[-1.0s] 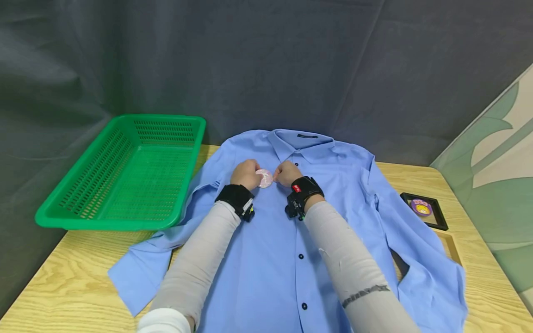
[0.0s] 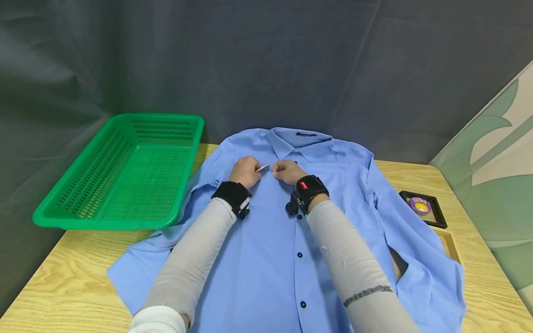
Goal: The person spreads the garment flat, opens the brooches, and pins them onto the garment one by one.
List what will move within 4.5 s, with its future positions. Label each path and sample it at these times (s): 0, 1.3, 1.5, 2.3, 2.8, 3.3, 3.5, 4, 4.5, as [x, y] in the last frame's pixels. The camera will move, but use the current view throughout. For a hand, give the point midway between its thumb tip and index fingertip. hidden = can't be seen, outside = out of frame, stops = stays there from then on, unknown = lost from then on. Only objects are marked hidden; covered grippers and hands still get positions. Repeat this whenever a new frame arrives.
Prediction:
left hand: [264, 175] [269, 174] [270, 174] [273, 174] stops

